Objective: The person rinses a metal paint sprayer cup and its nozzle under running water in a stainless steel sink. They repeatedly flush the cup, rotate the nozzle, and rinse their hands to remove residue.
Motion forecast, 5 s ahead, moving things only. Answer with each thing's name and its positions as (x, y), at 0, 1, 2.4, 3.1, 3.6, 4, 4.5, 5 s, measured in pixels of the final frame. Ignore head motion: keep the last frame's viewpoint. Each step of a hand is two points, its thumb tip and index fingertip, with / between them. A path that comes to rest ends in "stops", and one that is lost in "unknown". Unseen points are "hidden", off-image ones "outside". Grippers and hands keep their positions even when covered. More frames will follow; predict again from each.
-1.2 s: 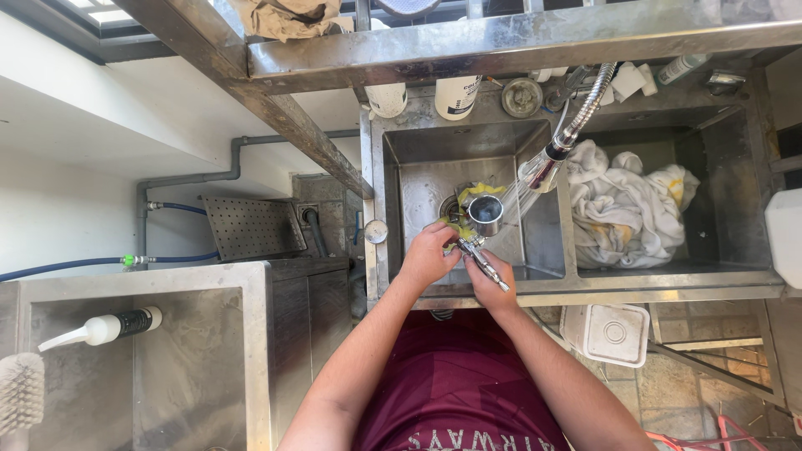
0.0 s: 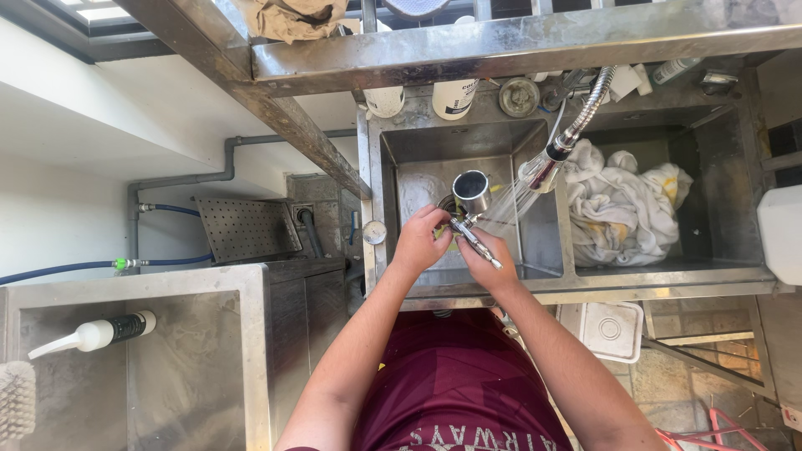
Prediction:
metal paint spray gun with cup: (469, 223) (481, 229) (481, 248) (503, 240) (507, 230) (507, 228) (492, 235) (488, 235)
left hand: (447, 229)/(448, 221) (460, 238)/(456, 228) (429, 240)/(431, 225) (515, 232)/(512, 203) (446, 221)/(452, 217) (426, 234)/(429, 227) (416, 234)/(420, 229) (418, 232)/(423, 228)
right hand: (460, 239)/(459, 238) (469, 247)/(468, 244) (504, 284)/(501, 279) (490, 260)/(492, 261) (491, 246)/(493, 257) (491, 243)/(489, 250) (476, 249)/(477, 251) (473, 250)/(475, 255)

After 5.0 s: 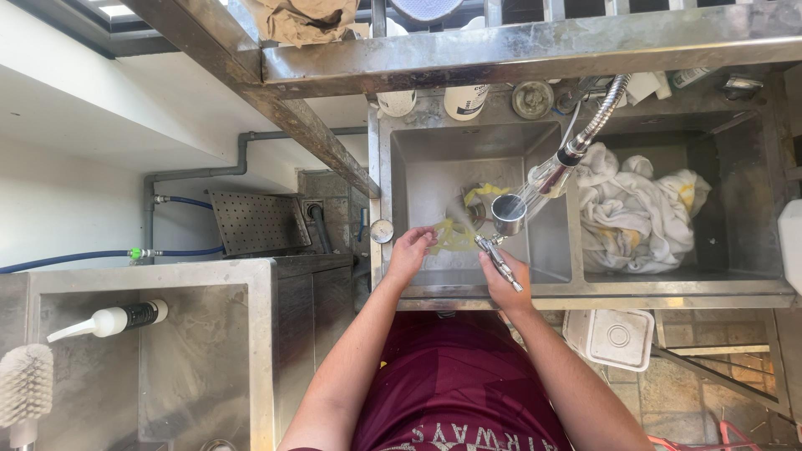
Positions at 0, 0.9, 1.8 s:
left hand: (428, 235)/(433, 231) (472, 233)/(470, 230) (472, 233)/(468, 231)

